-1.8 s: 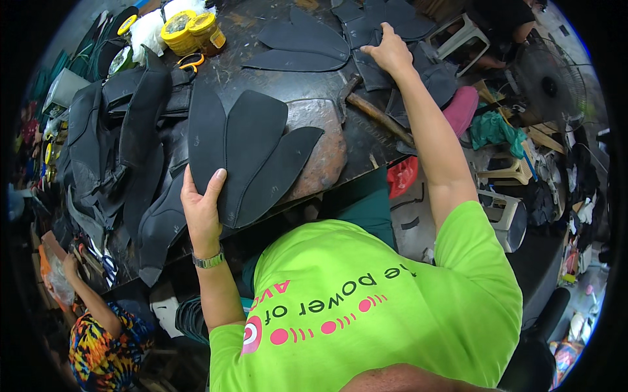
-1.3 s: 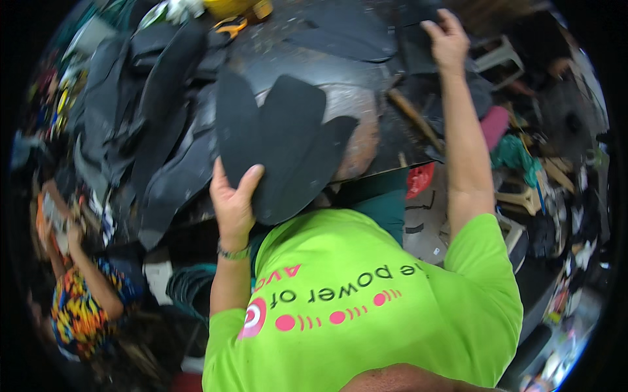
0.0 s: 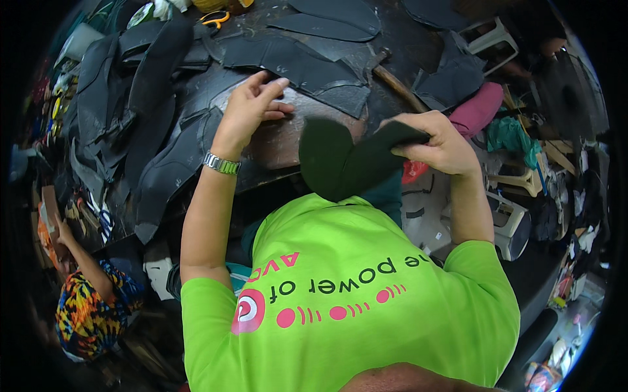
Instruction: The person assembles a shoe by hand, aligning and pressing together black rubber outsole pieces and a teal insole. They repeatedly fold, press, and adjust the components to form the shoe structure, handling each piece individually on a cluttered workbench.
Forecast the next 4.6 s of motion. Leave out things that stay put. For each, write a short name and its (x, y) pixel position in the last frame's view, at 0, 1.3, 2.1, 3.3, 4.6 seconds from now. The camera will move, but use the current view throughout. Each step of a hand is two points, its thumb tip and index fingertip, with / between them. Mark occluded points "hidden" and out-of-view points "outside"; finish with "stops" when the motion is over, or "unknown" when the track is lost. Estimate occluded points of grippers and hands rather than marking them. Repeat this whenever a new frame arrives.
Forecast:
black three-lobed shoe vamp with teal lining: (353, 164) (339, 176) (345, 157) (342, 151) (340, 148)
long black stitched shoe heel panel: (294, 67) (194, 78) (230, 88) stops
left hand: (286, 78)/(274, 76) (211, 107)/(163, 95) (310, 173)/(288, 145) (291, 144)/(283, 139) (305, 150)/(286, 143)
right hand: (398, 152)/(384, 137) (318, 142)/(301, 120) (327, 132)/(314, 114) (323, 122)/(315, 102) (327, 124)/(324, 105)

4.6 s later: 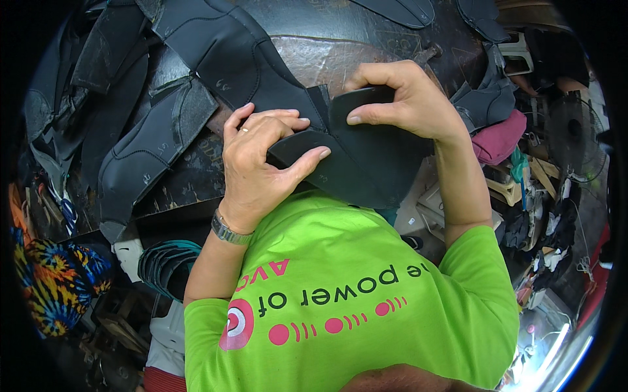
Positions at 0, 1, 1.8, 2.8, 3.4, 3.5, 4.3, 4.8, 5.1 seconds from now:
black three-lobed shoe vamp with teal lining: (365, 157) (362, 150) (361, 151) (369, 155) (368, 154) (368, 154) (366, 150) (363, 143) (362, 143)
long black stitched shoe heel panel: (228, 51) (230, 54) (230, 55) (231, 52) (230, 43) (230, 43) (228, 35) stops
wooden-handled hammer: (430, 67) (430, 67) (430, 67) (430, 67) (430, 67) (430, 67) (430, 67) (436, 67) (457, 43)
left hand: (319, 149)/(297, 138) (311, 138)/(294, 136) (309, 133)/(296, 131) (310, 130)/(306, 124) (310, 140)/(322, 130) (310, 140)/(322, 130) (310, 133)/(322, 125) stops
right hand: (354, 122)/(354, 96) (344, 114)/(342, 86) (342, 112)/(342, 88) (347, 118)/(342, 99) (340, 103)/(334, 90) (340, 103)/(333, 90) (326, 72)/(324, 23) (435, 81)/(438, 61) (449, 68)/(449, 44)

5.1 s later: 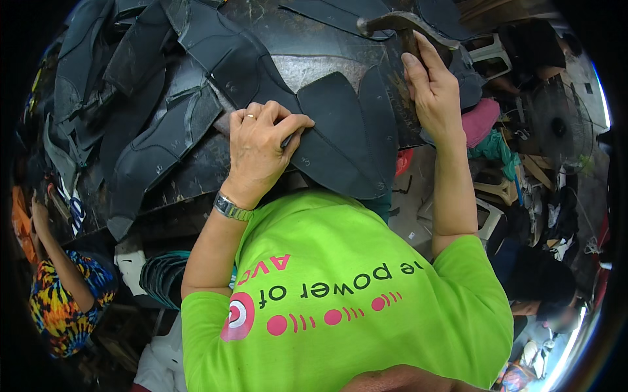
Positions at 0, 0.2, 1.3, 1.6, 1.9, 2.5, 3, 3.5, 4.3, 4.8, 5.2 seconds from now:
black three-lobed shoe vamp with teal lining: (343, 137) (340, 145) (338, 143) (338, 144) (341, 144) (333, 173) (323, 184) (323, 194) (323, 154) (323, 154) (317, 156)
long black stitched shoe heel panel: (231, 57) (232, 58) (239, 64) (241, 64) (250, 71) (274, 80) (278, 86) (278, 95) (247, 69) (251, 67) (248, 59)
wooden-handled hammer: (409, 41) (338, 85) (386, 111) (364, 96) (379, 89) (407, 76) (407, 76) (407, 76) (393, 57) (390, 72) (300, 110)
left hand: (297, 132)/(306, 123) (298, 132)/(308, 124) (293, 130)/(281, 96) (295, 131)/(286, 95) (290, 145)/(287, 112) (291, 155)/(231, 99) (272, 164)/(260, 165) (270, 169)/(257, 173) (251, 122)/(245, 116) (252, 120)/(237, 118) (238, 89)/(227, 81)
right hand: (406, 63)/(405, 45) (344, 94)/(343, 64) (367, 137)/(368, 99) (368, 120)/(365, 98) (354, 82)/(358, 33) (306, 158)/(318, 129) (298, 164)/(318, 153) (300, 176)/(318, 168) (381, 61)/(394, 37) (386, 106)/(383, 73) (320, 133)/(306, 101)

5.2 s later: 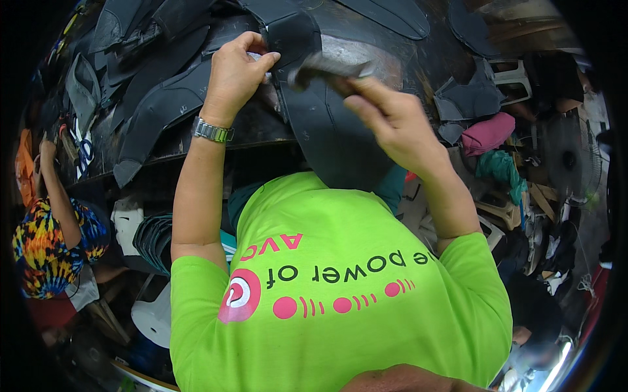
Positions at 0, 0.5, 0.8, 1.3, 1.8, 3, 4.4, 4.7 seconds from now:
black three-lobed shoe vamp with teal lining: (339, 132) (340, 141) (340, 131) (342, 140) (345, 130) (401, 239) (338, 173) (333, 141)
long black stitched shoe heel panel: (289, 31) (290, 32) (293, 50) (296, 42) (294, 44) (319, 61) (278, 50) (274, 58)
wooden-handled hammer: (336, 76) (307, 81) (354, 41) (351, 112) (413, 63) hidden (425, 73) (425, 73)
left hand: (276, 56)/(266, 48) (275, 55)/(265, 51) (271, 58)/(265, 50) (273, 55)/(264, 46) (273, 54)/(264, 39) (379, 246)/(358, 204) (288, 62)/(283, 51) (305, 88)/(305, 80)
right hand: (349, 103)/(341, 72) (311, 99)/(305, 72) (347, 85)/(338, 45) (358, 134)/(354, 106) (392, 94)/(392, 69) (384, 1)/(368, 8) (342, 167)/(332, 143) (340, 145)/(335, 119)

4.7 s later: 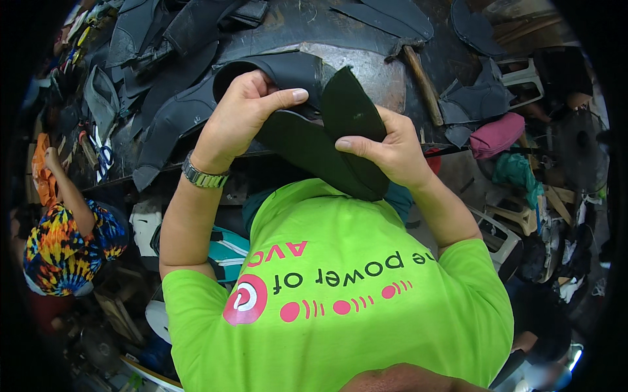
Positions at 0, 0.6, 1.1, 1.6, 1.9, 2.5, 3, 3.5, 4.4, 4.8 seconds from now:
long black stitched shoe heel panel: (275, 71) (286, 76) (285, 80) (291, 80) (289, 83) (283, 84) (282, 86) (301, 79) (309, 80) (308, 79)
left hand: (305, 97)/(306, 90) (307, 111)/(308, 106) (312, 114)/(311, 104) (331, 131)/(300, 118) (312, 132)/(308, 115) (325, 124)/(318, 116) (326, 128)/(314, 113) (307, 135)/(286, 125) (305, 128)/(289, 117) (299, 119)/(289, 114)
right hand: (341, 150)/(335, 125) (342, 141)/(338, 114) (335, 139)/(333, 116) (353, 116)/(371, 86) (362, 125)/(366, 117) (342, 104)/(357, 94) (337, 85)/(330, 81) (332, 106)/(318, 107) (326, 129)/(319, 112) (326, 129)/(320, 113)

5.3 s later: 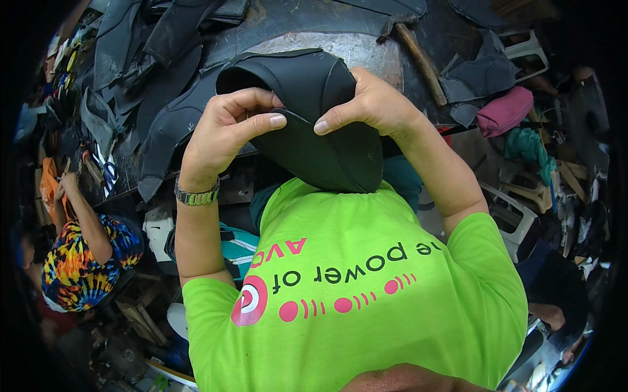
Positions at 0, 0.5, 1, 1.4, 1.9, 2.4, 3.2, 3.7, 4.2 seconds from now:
black three-lobed shoe vamp with teal lining: (332, 149) (329, 156) (312, 44) (310, 52) (309, 48) (307, 50) (322, 66) (340, 53) (354, 48)
long black stitched shoe heel panel: (289, 76) (281, 82) (268, 97) (269, 124) (273, 127) (267, 127) (254, 92) (262, 81) (273, 76)
wooden-handled hammer: (420, 59) (420, 59) (420, 59) (413, 44) (334, 84) (323, 85) (385, 49) (347, 52) (350, 88)
left hand: (283, 120)/(283, 109) (283, 126)/(284, 121) (286, 107)/(291, 92) (290, 128)/(304, 105) (288, 129)/(301, 104) (232, 139)/(237, 108) (227, 93)/(240, 66) (238, 72)/(252, 51) (248, 67)/(260, 48)
right hand: (321, 132)/(305, 106) (318, 138)/(302, 110) (357, 87)/(316, 55) (424, 66)/(423, 39) (366, 112)/(342, 78) (362, 114)/(338, 76) (368, 106)/(361, 63) (375, 89)/(368, 50) (371, 117)/(360, 79)

